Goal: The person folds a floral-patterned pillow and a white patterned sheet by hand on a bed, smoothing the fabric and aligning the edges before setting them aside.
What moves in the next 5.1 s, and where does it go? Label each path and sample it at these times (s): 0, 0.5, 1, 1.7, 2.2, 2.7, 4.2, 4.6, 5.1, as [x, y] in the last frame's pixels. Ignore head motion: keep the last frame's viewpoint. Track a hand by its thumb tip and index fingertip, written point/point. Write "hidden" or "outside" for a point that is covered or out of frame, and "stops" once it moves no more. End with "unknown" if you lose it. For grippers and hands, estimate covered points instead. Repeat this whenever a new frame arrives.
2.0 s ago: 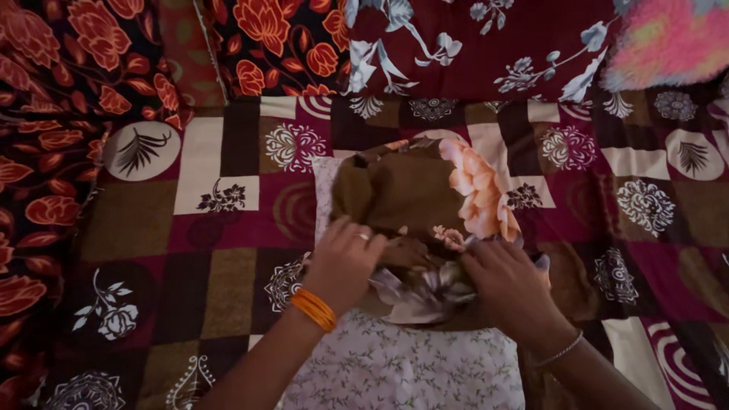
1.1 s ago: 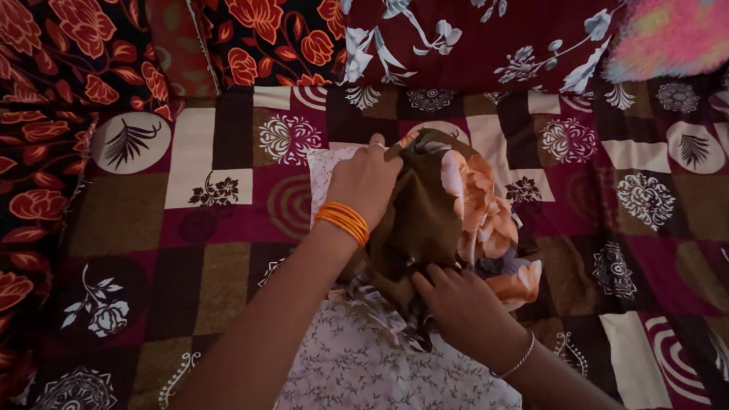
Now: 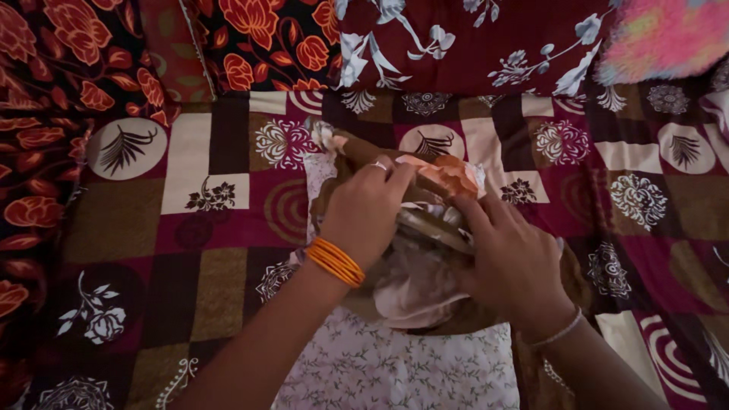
brown floral pillowcase: [424, 233] [422, 236] [418, 237] [432, 298] [536, 52] [443, 126] [431, 161] [454, 183] [461, 188]
white leaf-patterned pillow: [399, 347] [399, 347] [399, 347] [399, 347] [399, 347] [399, 347] [399, 347] [399, 347] [410, 305]
left hand: [392, 194]/[406, 166] [378, 193]/[386, 174] [381, 260]/[383, 219] [333, 255]/[356, 229] [423, 34]/outside [400, 144]/[411, 123] [367, 174]/[361, 152] [348, 179]/[353, 152] [373, 197]/[364, 171]
right hand: [463, 255]/[462, 201] [470, 270]/[469, 240] [480, 277]/[488, 241] [507, 273]/[497, 234] [603, 81]/[613, 71] [497, 180]/[510, 166] [496, 191]/[505, 172] [486, 247]/[482, 222] [426, 221]/[429, 177]

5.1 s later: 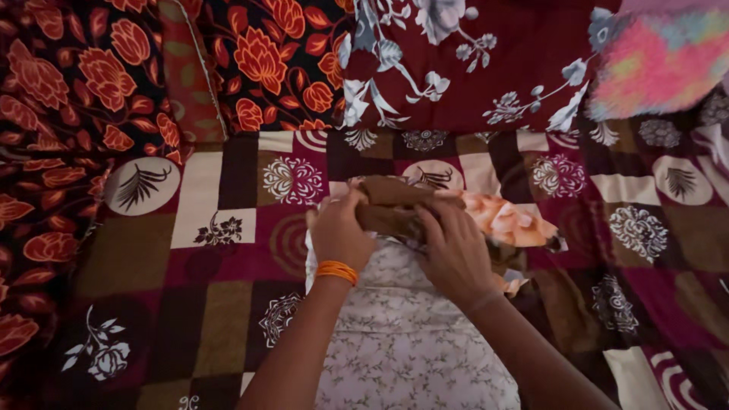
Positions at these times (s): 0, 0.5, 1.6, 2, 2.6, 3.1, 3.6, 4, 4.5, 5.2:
brown floral pillowcase: [456, 216] [456, 207] [411, 186] [420, 195] [444, 208] [457, 216] [441, 214] [443, 221] [425, 181] [437, 223]
white leaf-patterned pillow: [408, 328] [396, 308] [422, 323] [423, 330] [406, 336] [417, 330] [404, 329] [390, 340] [422, 330] [399, 347]
left hand: [373, 226]/[365, 202] [349, 233]/[319, 214] [414, 250]/[385, 213] [405, 246]/[384, 215] [408, 240]/[405, 198] [375, 211]/[367, 186] [367, 231]/[324, 203] [378, 256]/[352, 216] [419, 299]/[386, 246] [389, 267]/[366, 220]
right hand: [424, 249]/[424, 207] [396, 209]/[411, 188] [417, 197]/[424, 178] [427, 226]/[424, 194] [423, 236]/[416, 225] [503, 256]/[521, 237] [479, 271]/[481, 232] [370, 246]/[369, 213] [454, 164]/[437, 158] [412, 268]/[407, 258]

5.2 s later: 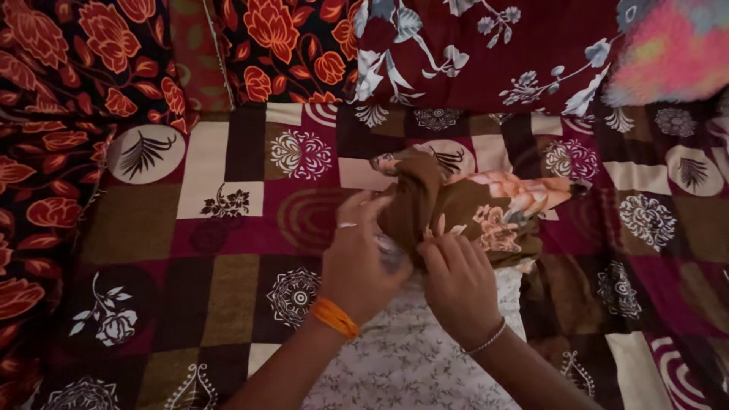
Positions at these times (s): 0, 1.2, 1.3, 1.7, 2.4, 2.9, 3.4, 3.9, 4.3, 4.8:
brown floral pillowcase: [461, 211] [463, 193] [463, 195] [455, 197] [464, 195] [480, 211] [470, 189] [450, 162] [462, 200] [463, 178]
white leaf-patterned pillow: [416, 336] [422, 323] [422, 319] [422, 319] [419, 327] [415, 316] [420, 313] [435, 319] [433, 333] [453, 326]
left hand: [408, 254]/[387, 204] [457, 288]/[469, 272] [458, 281]/[458, 259] [497, 279]/[460, 222] [462, 253]/[453, 221] [482, 287]/[453, 249] [378, 229]/[370, 213] [434, 248]/[396, 204] [419, 265]/[418, 246] [453, 294]/[459, 257]
right hand: [431, 256]/[427, 246] [511, 242]/[509, 215] [519, 240]/[522, 213] [524, 255]/[530, 247] [516, 251]/[548, 229] [503, 261]/[531, 252] [443, 234]/[456, 206] [449, 178]/[457, 139] [395, 240]/[388, 235] [503, 204]/[497, 171]

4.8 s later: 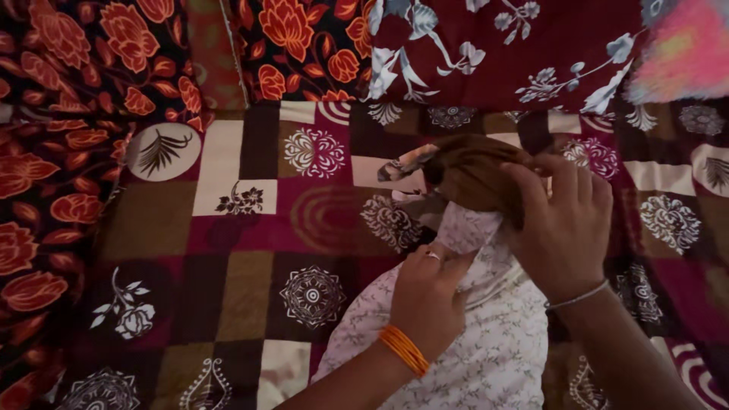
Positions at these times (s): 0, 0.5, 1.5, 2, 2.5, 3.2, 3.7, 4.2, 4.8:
brown floral pillowcase: [478, 177] [498, 180] [516, 194] [513, 178] [519, 198] [543, 166] [521, 174] [518, 220] [506, 205]
white leaf-patterned pillow: [467, 325] [470, 329] [458, 335] [466, 337] [463, 336] [476, 310] [465, 322] [456, 339] [450, 334]
left hand: [468, 292]/[474, 255] [495, 298]/[487, 254] [528, 309]/[528, 294] [536, 280]/[490, 235] [496, 275]/[485, 251] [469, 235]/[463, 168] [517, 268]/[482, 223] [498, 283]/[474, 237] [468, 221]/[466, 204]
right hand: [519, 202]/[513, 169] [568, 176]/[561, 163] [451, 249]/[454, 238] [561, 194]/[561, 158] [544, 244]/[537, 228] [578, 186]/[589, 150] [581, 195]/[597, 147] [508, 264]/[508, 246] [499, 235]/[497, 211]

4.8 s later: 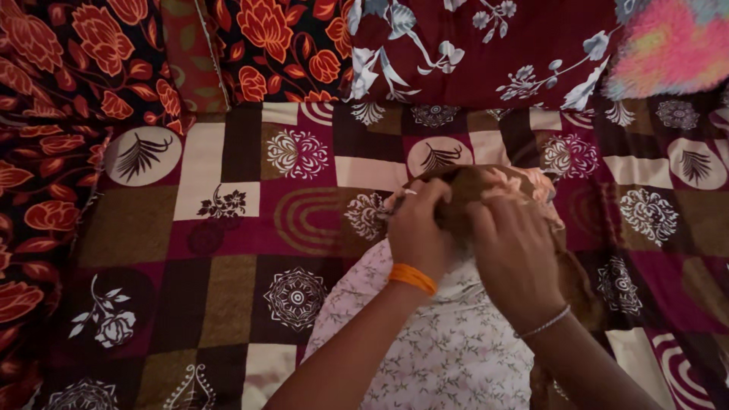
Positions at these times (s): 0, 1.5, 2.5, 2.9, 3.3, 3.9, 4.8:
brown floral pillowcase: [484, 199] [478, 199] [479, 201] [481, 193] [445, 182] [441, 180] [472, 206]
white leaf-patterned pillow: [433, 330] [444, 323] [425, 322] [401, 326] [400, 324] [398, 320] [409, 311]
left hand: [448, 216]/[445, 200] [427, 222]/[434, 183] [456, 244]/[448, 218] [387, 214]/[386, 200] [365, 225]/[363, 204] [366, 231]/[361, 205] [493, 280]/[470, 247]
right hand: [478, 229]/[475, 206] [542, 248]/[539, 230] [516, 255]/[538, 234] [469, 306]/[468, 276] [477, 240]/[487, 212] [496, 243]/[506, 232] [524, 234]/[523, 238]

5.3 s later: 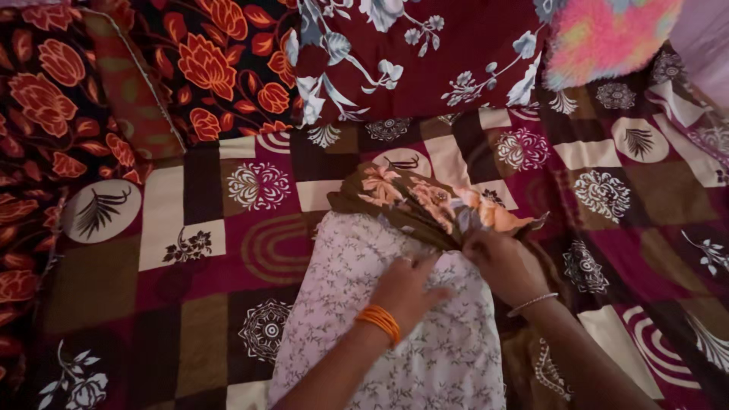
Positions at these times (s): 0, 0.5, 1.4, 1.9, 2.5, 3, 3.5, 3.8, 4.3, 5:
brown floral pillowcase: [433, 207] [438, 192] [419, 207] [407, 201] [407, 217] [413, 197] [428, 225] [408, 201] [408, 172] [411, 237]
white leaf-patterned pillow: [393, 319] [393, 313] [410, 343] [380, 336] [383, 341] [400, 316] [389, 333] [398, 321] [423, 324] [364, 352]
left hand: [450, 287]/[434, 257] [364, 242]/[343, 232] [400, 275]/[389, 273] [348, 236]/[326, 198] [345, 265]/[337, 262] [357, 272]/[326, 252] [339, 263]/[314, 256] [376, 270]/[344, 224] [416, 303]/[422, 243] [327, 239]/[339, 227]
right hand: [466, 250]/[467, 245] [392, 221]/[409, 185] [378, 260]/[361, 249] [382, 252]/[384, 201] [395, 238]/[389, 220] [495, 207]/[496, 189] [478, 294]/[467, 280] [451, 255]/[438, 243] [423, 184]/[426, 167] [365, 301]/[366, 288]

